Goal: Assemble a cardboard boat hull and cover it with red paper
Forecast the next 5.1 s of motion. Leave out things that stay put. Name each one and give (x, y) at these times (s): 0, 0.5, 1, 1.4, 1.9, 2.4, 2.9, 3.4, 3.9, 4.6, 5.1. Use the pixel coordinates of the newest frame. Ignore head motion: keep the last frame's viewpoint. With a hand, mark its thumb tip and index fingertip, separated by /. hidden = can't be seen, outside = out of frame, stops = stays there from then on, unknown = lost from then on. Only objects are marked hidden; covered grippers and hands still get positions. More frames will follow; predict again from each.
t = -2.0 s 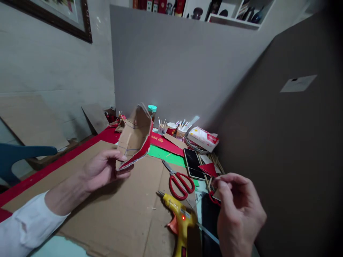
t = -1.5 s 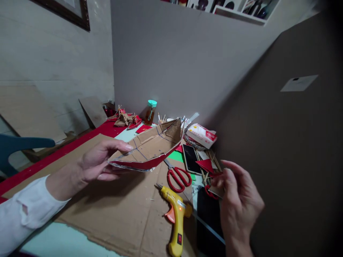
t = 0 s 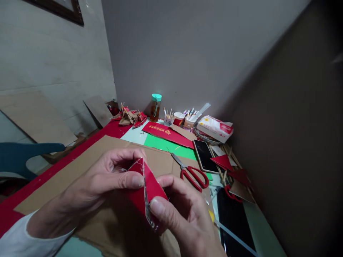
red and brown cardboard boat hull: (145, 193) (147, 197) (158, 203) (164, 215) (167, 217) (167, 214) (161, 207) (163, 212) (159, 213) (164, 208) (162, 197)
left hand: (153, 178)/(138, 178) (151, 182)/(139, 180) (163, 176)/(154, 173) (167, 189)/(156, 184) (167, 190)/(156, 188) (170, 189)/(157, 187) (164, 184)/(153, 181) (169, 187)/(156, 186) (165, 188)/(153, 189) (165, 184)/(161, 180) (166, 171)/(156, 167)
right hand: (147, 199)/(149, 186) (149, 201)/(150, 196) (161, 183)/(156, 191) (159, 188)/(160, 199) (163, 185)/(168, 207) (163, 185)/(165, 209) (157, 188)/(160, 196) (162, 192)/(167, 205) (160, 190)/(162, 209) (160, 182)/(162, 199) (167, 177)/(174, 200)

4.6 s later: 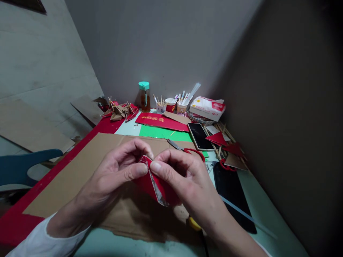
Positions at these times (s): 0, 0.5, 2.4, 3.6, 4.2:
red and brown cardboard boat hull: (154, 183) (153, 175) (149, 168) (147, 171) (149, 171)
left hand: (153, 162)/(151, 160) (153, 151)/(144, 150) unknown
right hand: (148, 162)/(153, 176) (156, 156)/(165, 175) (153, 165)/(160, 185) (152, 169)/(156, 185) (152, 164)/(155, 180)

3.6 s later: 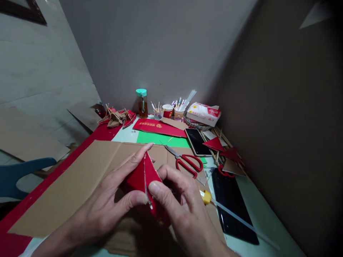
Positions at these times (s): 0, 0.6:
left hand: (143, 188)/(147, 149) (145, 181)/(145, 141)

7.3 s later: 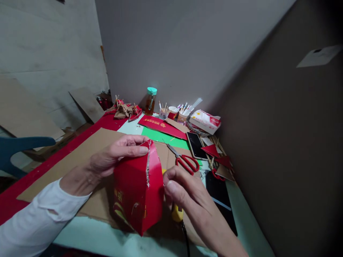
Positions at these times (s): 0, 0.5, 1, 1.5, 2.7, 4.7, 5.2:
red and brown cardboard boat hull: (139, 187) (155, 180) (159, 183) (159, 185) (160, 191) (152, 186) (145, 175)
right hand: (166, 179)/(169, 198) (166, 165)/(165, 180) (167, 167)/(166, 186) (167, 168)/(163, 183) (167, 168)/(170, 187) (161, 176)/(146, 178) unknown

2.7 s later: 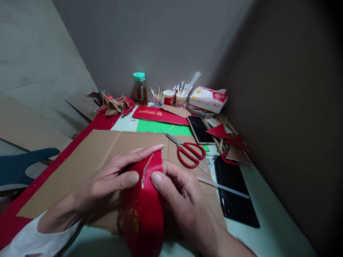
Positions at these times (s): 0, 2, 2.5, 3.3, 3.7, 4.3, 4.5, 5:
red and brown cardboard boat hull: (142, 202) (132, 197) (121, 183) (114, 188) (119, 188) (123, 185) (121, 188) (122, 190)
right hand: (148, 170)/(158, 192) (137, 185)/(131, 184) unknown

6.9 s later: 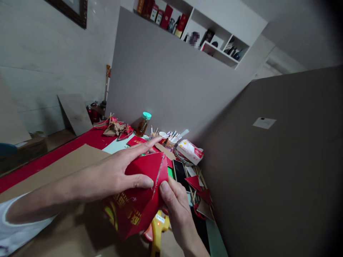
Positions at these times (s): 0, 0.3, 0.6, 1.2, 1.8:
red and brown cardboard boat hull: (139, 194) (150, 171) (156, 160) (154, 158) (149, 162)
left hand: (156, 177)/(157, 138) (148, 170)/(168, 139) (143, 169)/(159, 176) (129, 149)/(134, 159) (147, 168)/(149, 152)
right hand: (161, 180)/(152, 196) (160, 179)/(148, 183) (159, 177)/(151, 176) (163, 176)/(158, 181) (179, 166)/(174, 159)

